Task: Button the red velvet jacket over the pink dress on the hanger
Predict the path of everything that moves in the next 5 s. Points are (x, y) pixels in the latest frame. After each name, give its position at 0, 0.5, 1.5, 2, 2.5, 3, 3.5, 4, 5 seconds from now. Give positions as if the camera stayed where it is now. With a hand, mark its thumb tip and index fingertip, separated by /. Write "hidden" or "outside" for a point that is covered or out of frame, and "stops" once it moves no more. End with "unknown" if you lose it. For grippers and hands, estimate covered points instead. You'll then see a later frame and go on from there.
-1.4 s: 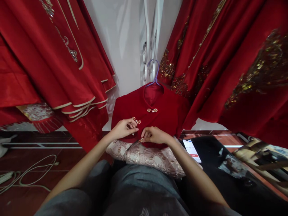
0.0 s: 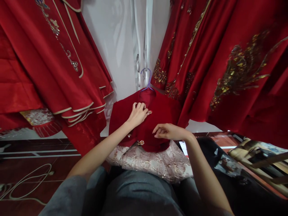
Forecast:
red velvet jacket: (148, 120) (151, 156) (142, 122) (91, 182) stops
left hand: (148, 113)/(148, 113) (149, 118)/(150, 116) (116, 103)/(117, 100) (116, 115)/(117, 112) (125, 105)/(126, 103) (119, 120)/(116, 123) (149, 123)/(148, 123) (148, 125)/(147, 126) (148, 126)/(147, 127)
right hand: (155, 137)/(154, 135) (158, 147)/(156, 143) (172, 98)/(177, 98) (176, 99)/(180, 108) (178, 104)/(177, 103) (181, 120)/(182, 122) (176, 108)/(174, 107) (193, 114)/(192, 113) (188, 107)/(188, 107)

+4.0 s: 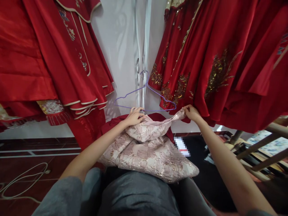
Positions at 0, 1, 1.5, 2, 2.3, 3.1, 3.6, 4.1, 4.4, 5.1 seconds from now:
left hand: (146, 117)/(145, 119) (146, 118)/(145, 120) (145, 113)/(146, 114) (126, 103)/(126, 103) (115, 107)/(114, 107) (118, 104)/(116, 105) (117, 101)/(117, 102) (121, 95)/(122, 97) (121, 113)/(121, 111) (123, 113)/(122, 110)
right hand: (185, 109)/(184, 109) (180, 102)/(179, 102) (163, 94)/(162, 94) (166, 97)/(166, 97) (166, 97)/(165, 98) (166, 97)/(167, 98) (166, 97)/(167, 98) (161, 96)/(162, 98) stops

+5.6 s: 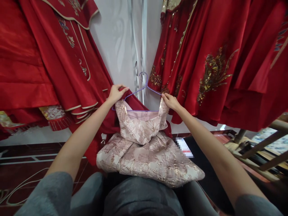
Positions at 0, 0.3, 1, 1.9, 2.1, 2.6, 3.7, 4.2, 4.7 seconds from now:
red velvet jacket: (115, 117) (136, 102) (135, 102) (143, 102) (143, 104) (147, 118) (146, 123) stops
pink brocade dress: (145, 148) (144, 146) (141, 142) (139, 161) stops
left hand: (129, 89)/(127, 89) (132, 91)/(131, 93) (130, 91)/(128, 93) (114, 99)/(115, 95) (118, 103)/(116, 99) (145, 111)/(142, 108) (144, 117)/(145, 115) (147, 116)/(147, 115) (147, 115)/(148, 114)
right hand: (162, 95)/(165, 101) (160, 92)/(163, 99) (152, 94)/(152, 103) (183, 97)/(180, 94) (181, 105)/(178, 100) (146, 118)/(146, 110) (147, 113)/(146, 111) (148, 114)/(146, 109) (149, 114)/(146, 108)

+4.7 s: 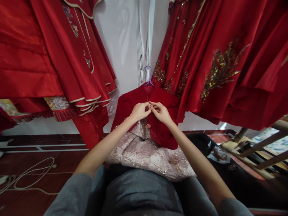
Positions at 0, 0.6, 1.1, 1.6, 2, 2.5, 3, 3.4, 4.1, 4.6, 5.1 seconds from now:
left hand: (150, 110)/(151, 109) (135, 116)/(135, 111) (138, 120)/(135, 114) (137, 117)/(135, 114) (137, 116)/(135, 114) (138, 116)/(136, 115) (127, 119)/(130, 117) (127, 129)/(126, 126) (138, 131)/(138, 129) (139, 131)/(139, 131) (140, 131)/(140, 130)
right hand: (152, 109)/(150, 102) (164, 121)/(165, 115) (140, 119)/(138, 116) (138, 118)/(140, 116) (137, 114)/(140, 114) (138, 114)/(139, 114) (144, 124)/(145, 119) (143, 138)/(145, 132) (142, 129)/(142, 128) (142, 128)/(142, 127) (142, 127)/(142, 126)

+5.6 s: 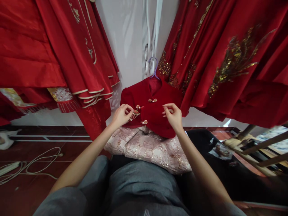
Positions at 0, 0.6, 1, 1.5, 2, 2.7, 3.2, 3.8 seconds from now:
red velvet jacket: (151, 110) (150, 110) (151, 109) (151, 109) (152, 108) (155, 107) (158, 107) (159, 109)
left hand: (133, 112)/(133, 111) (144, 124)/(141, 123) (145, 124)/(141, 124) (145, 126)/(141, 124) (145, 120)/(142, 120) (143, 107)/(143, 108) (154, 101)/(154, 100) (156, 101)/(156, 101)
right hand: (164, 107)/(164, 107) (145, 124)/(146, 122) (145, 124)/(146, 123) (145, 124)/(145, 123) (147, 126)/(148, 124) (152, 125)/(152, 123) (161, 127)/(161, 124) (165, 128)/(164, 125)

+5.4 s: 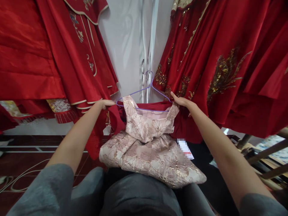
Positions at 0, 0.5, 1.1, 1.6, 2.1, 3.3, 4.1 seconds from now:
red velvet jacket: (151, 107) (119, 127) stops
left hand: (120, 105)/(120, 103) (129, 99)/(129, 98) (125, 113)/(123, 115) (150, 116)/(149, 117) (150, 119)/(150, 121) (125, 103)/(127, 103) (127, 97)/(128, 97)
right hand: (171, 92)/(175, 102) (176, 101)/(175, 105) (179, 116)/(176, 118) (172, 112)/(171, 114) (189, 105)/(186, 105) (174, 96)/(172, 96) (174, 97)/(172, 97)

